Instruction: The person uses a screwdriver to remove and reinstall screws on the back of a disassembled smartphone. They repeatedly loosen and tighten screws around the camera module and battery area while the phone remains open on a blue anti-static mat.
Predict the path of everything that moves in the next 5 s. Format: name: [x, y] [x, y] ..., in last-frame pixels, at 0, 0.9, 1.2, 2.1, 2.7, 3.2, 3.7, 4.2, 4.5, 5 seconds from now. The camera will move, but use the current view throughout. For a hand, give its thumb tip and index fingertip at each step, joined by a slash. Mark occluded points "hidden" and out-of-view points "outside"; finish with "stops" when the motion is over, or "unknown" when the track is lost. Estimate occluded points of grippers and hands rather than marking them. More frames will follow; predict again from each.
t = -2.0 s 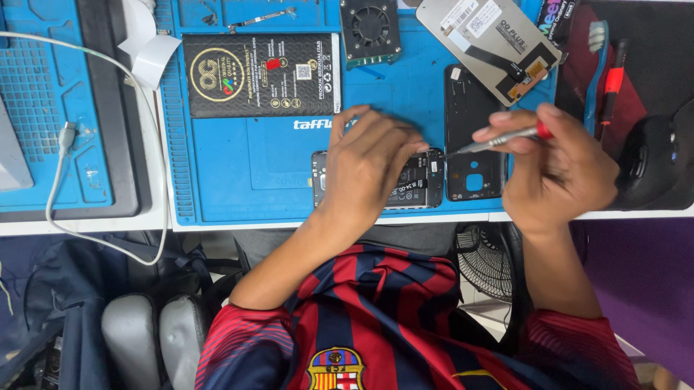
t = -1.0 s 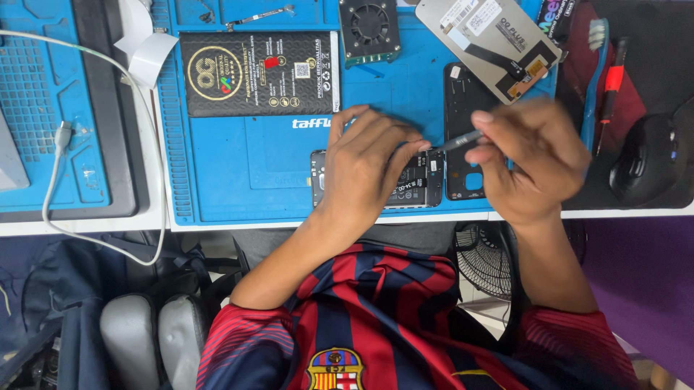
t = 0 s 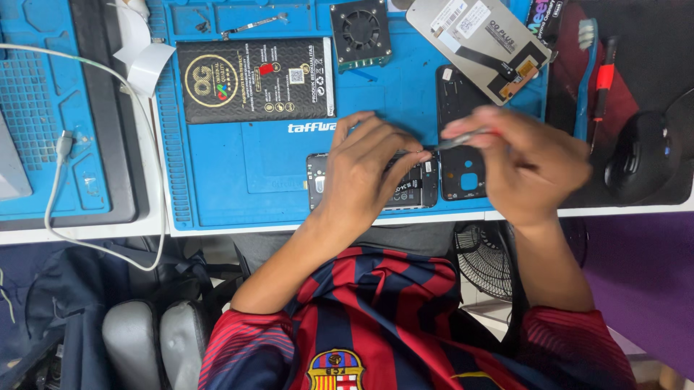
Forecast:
silver screwdriver with red cap: [464, 138] [489, 160] [491, 159] [478, 157] [488, 130] [481, 128] [486, 132] [455, 171] [463, 167] [467, 161]
left hand: [423, 157]/[415, 151] [430, 164]/[419, 156] [432, 166]/[419, 157] [413, 147]/[414, 140] [418, 149]/[415, 133] [419, 150]/[413, 140] [420, 151]/[412, 141] [423, 153]/[422, 145] [426, 159]/[424, 136] [425, 161]/[426, 135]
right hand: [487, 124]/[492, 104] [495, 155]/[536, 141] [505, 152]/[541, 135] [487, 144]/[504, 124] [508, 102]/[523, 72] [497, 101]/[508, 75] [503, 108]/[518, 83] [466, 167]/[463, 160] [464, 163]/[466, 162] [467, 157]/[475, 146]

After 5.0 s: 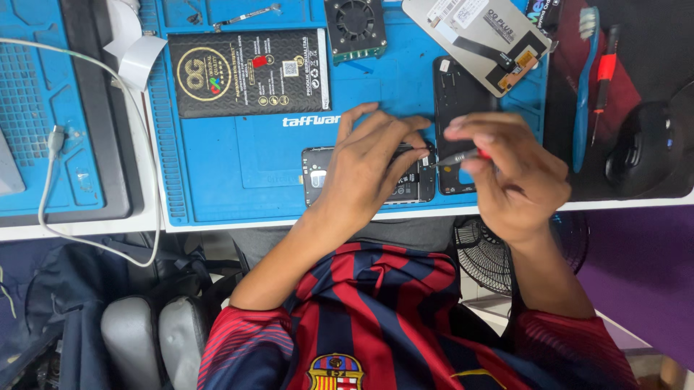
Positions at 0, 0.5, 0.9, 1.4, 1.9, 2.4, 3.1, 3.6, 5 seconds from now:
silver screwdriver with red cap: [464, 156] [512, 153] [499, 159] [492, 160] [475, 150] [460, 156] [452, 156] [454, 151] [518, 58]
left hand: [422, 157]/[423, 130] [427, 168]/[431, 140] [430, 169]/[428, 150] [433, 169]/[433, 131] [425, 158]/[418, 113] [407, 135]/[400, 134] [412, 187]/[400, 179] [412, 217]/[422, 195] [421, 217]/[413, 211]
right hand: [464, 152]/[472, 141] [531, 141]/[585, 121] [518, 148]/[564, 130] [494, 160]/[538, 140] [477, 147]/[505, 119] [457, 153]/[477, 127] [438, 162]/[452, 135] [436, 158]/[450, 138] [543, 48]/[559, 27]

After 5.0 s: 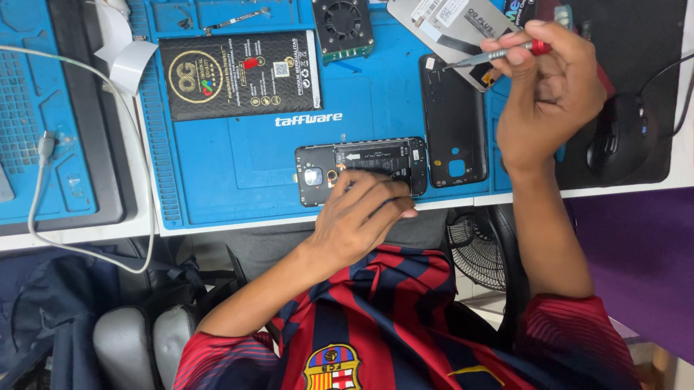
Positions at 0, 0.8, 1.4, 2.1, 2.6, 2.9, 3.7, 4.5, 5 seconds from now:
silver screwdriver with red cap: [497, 54] [461, 151] [439, 182] [465, 182] [454, 168] [452, 169] [453, 172] [486, 161] [536, 160]
left hand: [413, 211]/[405, 205] [384, 182]/[388, 170] [402, 193]/[402, 181] [408, 192]/[414, 174] [382, 157]/[377, 151] [384, 145]/[377, 137] [414, 68]/[420, 65] [422, 50]/[429, 34] [435, 163]/[431, 126]
right hand: [518, 44]/[532, 24] [491, 129]/[510, 111] [437, 175]/[447, 162] [463, 171]/[477, 162] [460, 156]/[463, 143] [450, 177]/[454, 165] [454, 164]/[456, 160] [497, 156]/[514, 139] [580, 151]/[645, 127]

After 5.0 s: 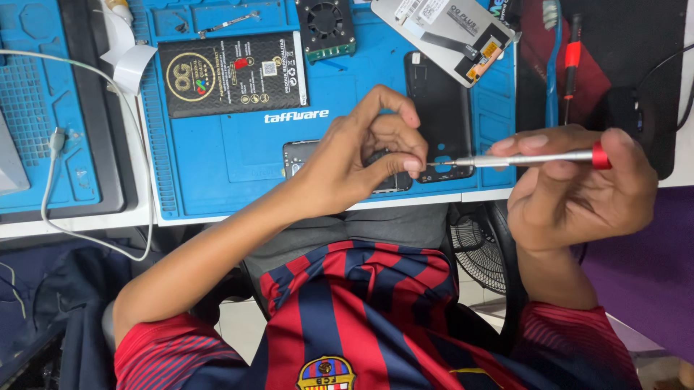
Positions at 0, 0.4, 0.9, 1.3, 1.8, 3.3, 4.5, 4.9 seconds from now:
silver screwdriver with red cap: [518, 160] [518, 172] [506, 166] [449, 150] [431, 173] [433, 185] [457, 169] [467, 162]
left hand: [418, 163]/[414, 126] [416, 167]/[410, 136] [417, 167]/[401, 135] [370, 133]/[364, 125] [335, 134]/[329, 133] [407, 86]/[407, 79] [398, 180]/[395, 156] [406, 172]/[404, 152]
right hand: [564, 151]/[624, 126] [565, 167]/[629, 144] [532, 164]/[595, 135] [447, 145]/[466, 119] [429, 171]/[439, 147] [405, 210]/[414, 193] [472, 163]/[497, 144] [480, 159]/[516, 131]

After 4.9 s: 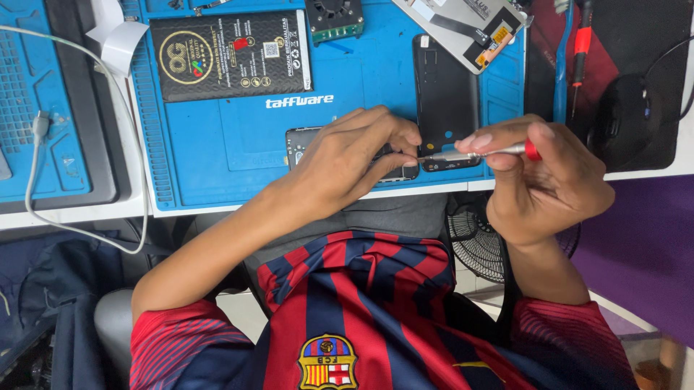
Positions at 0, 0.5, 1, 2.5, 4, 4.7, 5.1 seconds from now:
silver screwdriver with red cap: [480, 153] [460, 153] [442, 163] [452, 165] [472, 154] [499, 136] [500, 136]
opened black smartphone: [352, 155] [352, 155] [352, 155] [352, 154] [392, 113] [436, 85] [438, 85]
left hand: [411, 162]/[410, 141] [405, 160]/[405, 136] [339, 128]/[325, 123] [315, 191]/[304, 108] [419, 162]/[356, 48] [471, 125]/[420, 26] [476, 128]/[425, 24]
right hand: [493, 149]/[537, 120] [465, 140]/[480, 115] [449, 157]/[451, 136] [435, 183]/[446, 171] [428, 158]/[432, 146] [458, 133]/[463, 128] [460, 135]/[463, 132]

